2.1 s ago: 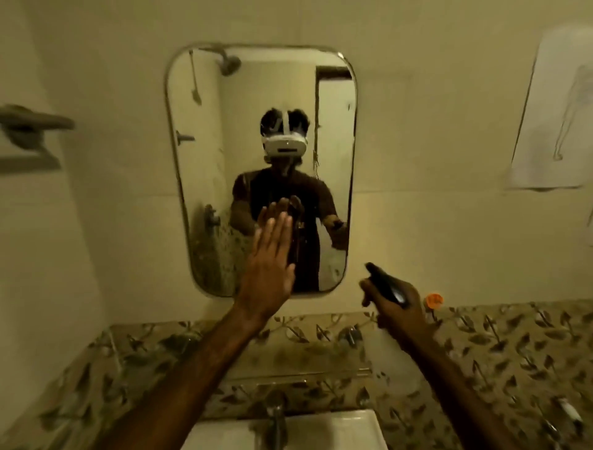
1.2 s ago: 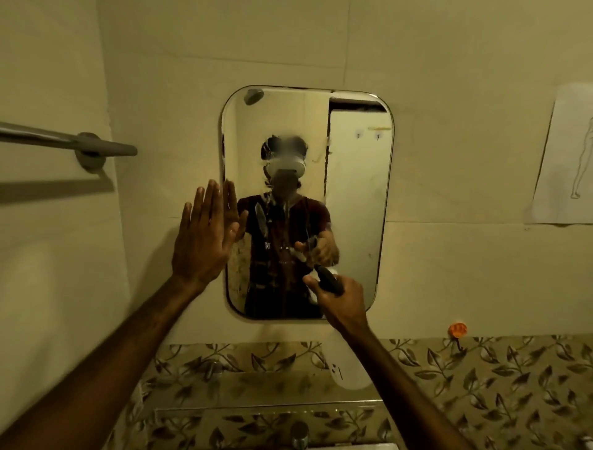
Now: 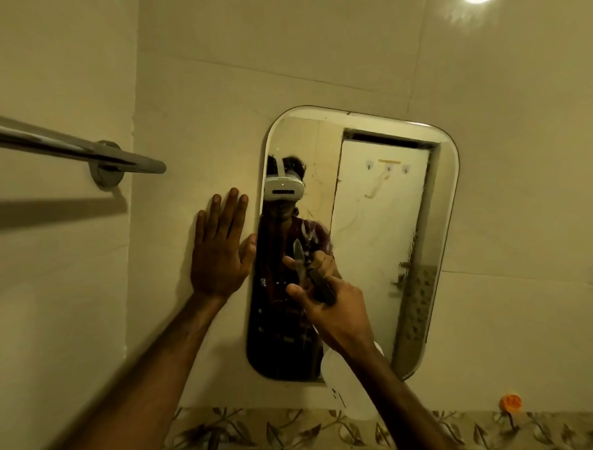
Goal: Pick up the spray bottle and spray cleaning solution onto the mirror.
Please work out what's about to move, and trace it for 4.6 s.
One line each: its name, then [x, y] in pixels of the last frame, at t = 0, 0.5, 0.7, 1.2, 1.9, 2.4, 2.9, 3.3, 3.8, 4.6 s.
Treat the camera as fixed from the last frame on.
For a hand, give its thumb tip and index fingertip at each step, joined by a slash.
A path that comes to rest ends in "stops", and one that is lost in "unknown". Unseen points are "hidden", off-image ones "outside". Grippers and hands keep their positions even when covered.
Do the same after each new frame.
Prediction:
white spray bottle with black nozzle: [341, 364] [340, 344] [339, 338] [335, 352] [354, 260] [394, 269] [407, 279] [399, 284] [409, 275] [344, 401]
right hand: [293, 285]/[296, 278] [306, 265]/[312, 272] [303, 260]/[309, 264] [294, 276]/[299, 282] [307, 183]/[316, 205] [359, 189]/[362, 207] [366, 200]/[368, 213] [365, 206]/[369, 218] [377, 192]/[382, 204] [286, 329]/[291, 324]

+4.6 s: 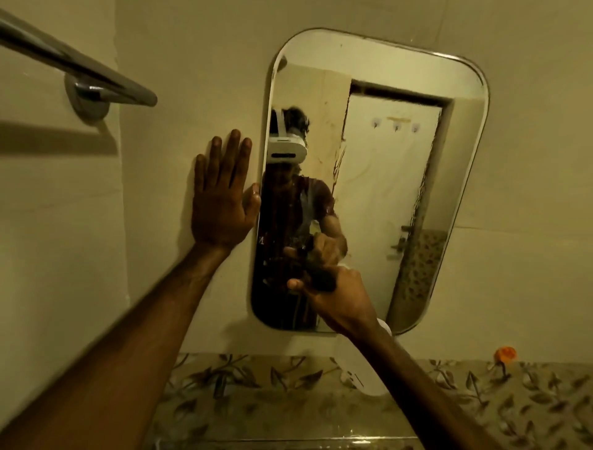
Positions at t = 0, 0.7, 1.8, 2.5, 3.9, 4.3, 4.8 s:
white spray bottle with black nozzle: [350, 348] [309, 353] [391, 284] [366, 276] [377, 171] [468, 195] [477, 320]
right hand: [292, 280]/[297, 275] [257, 287]/[269, 285] [361, 198]/[362, 213] [328, 201]/[326, 193] [320, 64]/[328, 98] [439, 100]/[437, 116] [429, 241]/[428, 248]

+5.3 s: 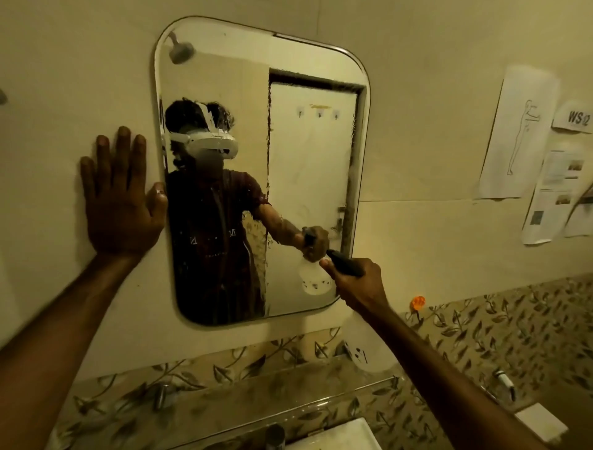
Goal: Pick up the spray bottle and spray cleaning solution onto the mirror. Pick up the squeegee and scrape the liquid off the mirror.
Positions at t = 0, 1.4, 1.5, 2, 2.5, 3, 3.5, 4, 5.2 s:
white spray bottle with black nozzle: [361, 327] [354, 325] [332, 312] [296, 306] [322, 288] [348, 328] [398, 392] outside outside
left hand: [155, 184]/[131, 136] [154, 183]/[130, 135] [153, 182]/[129, 135] [154, 183]/[131, 137] [155, 183]/[132, 137] [157, 183]/[134, 137] [396, 324]/[400, 294] outside outside
right hand: [322, 260]/[327, 267] [311, 260]/[317, 268] [282, 244]/[290, 258] [272, 212]/[281, 234] [310, 199]/[313, 214] [326, 253]/[326, 251] [381, 333]/[376, 328] outside outside

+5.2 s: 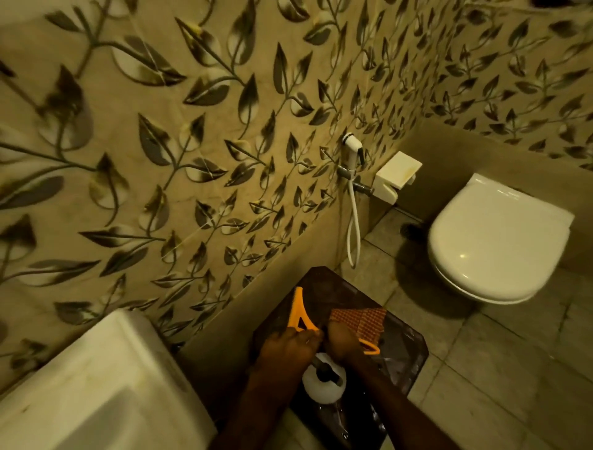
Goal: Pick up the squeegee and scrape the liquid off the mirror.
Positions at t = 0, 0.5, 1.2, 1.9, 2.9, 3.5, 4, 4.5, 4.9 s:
orange squeegee: [306, 323] [182, 231] hidden hidden hidden hidden hidden hidden hidden
left hand: [311, 378]/[312, 371] [46, 11]/[79, 12] unknown
right hand: [318, 332]/[322, 329] [213, 223]/[205, 245] unknown

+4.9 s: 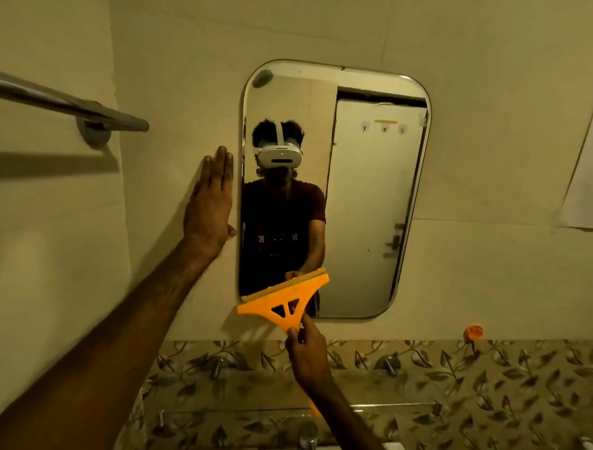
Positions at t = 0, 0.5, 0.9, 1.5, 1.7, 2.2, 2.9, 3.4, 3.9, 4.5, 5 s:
orange squeegee: [291, 317] [389, 341] [339, 132] [313, 208] [314, 124] [295, 297] [391, 308] [407, 114] [351, 122] [291, 152] [295, 171]
left hand: [240, 235]/[222, 151] [238, 240]/[224, 158] [240, 232]/[226, 156] [241, 232]/[225, 156] [240, 229]/[221, 153] [239, 235]/[224, 158] [235, 243]/[222, 165] [237, 238]/[225, 157] [247, 228]/[224, 148] [245, 231]/[221, 150] [239, 235]/[217, 154]
right hand: [290, 326]/[283, 312] [388, 349]/[381, 346] [344, 137]/[325, 147] [313, 211]/[301, 218] [316, 129]/[304, 139] [293, 305]/[285, 307] [394, 311]/[387, 322] [393, 120]/[378, 122] [342, 128]/[329, 131] [289, 161]/[278, 164] [294, 180]/[285, 181]

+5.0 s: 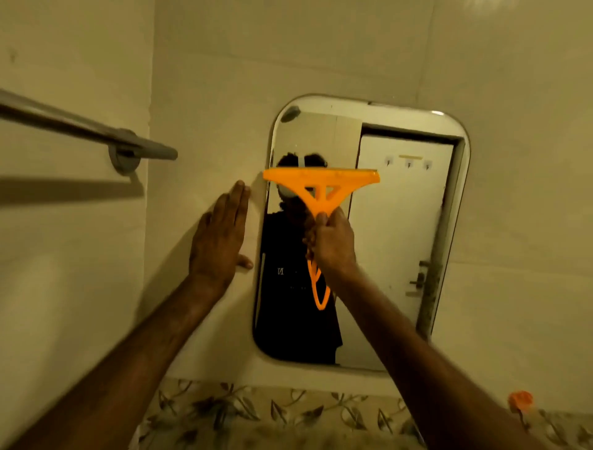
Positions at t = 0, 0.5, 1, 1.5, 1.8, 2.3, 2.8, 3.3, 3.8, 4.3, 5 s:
orange squeegee: [322, 204] [314, 346] [409, 372] [400, 225] [370, 347] [290, 341] [400, 355] [464, 199] [437, 311] [456, 223] [330, 144]
left hand: [257, 268]/[242, 184] [254, 276]/[243, 190] [248, 277]/[241, 194] [253, 272]/[243, 194] [253, 271]/[244, 194] [255, 272]/[235, 190] [256, 272]/[241, 191] [251, 273]/[244, 193] [246, 277]/[244, 196] [255, 273]/[241, 192] [254, 267]/[243, 191]
right hand: [321, 213]/[310, 213] [325, 370]/[323, 367] [425, 396]/[413, 391] [403, 234]/[380, 239] [373, 352]/[357, 362] [295, 344]/[307, 337] [408, 357]/[408, 352] [485, 200]/[460, 226] [442, 310]/[420, 326] [474, 221]/[453, 225] [333, 147]/[319, 157]

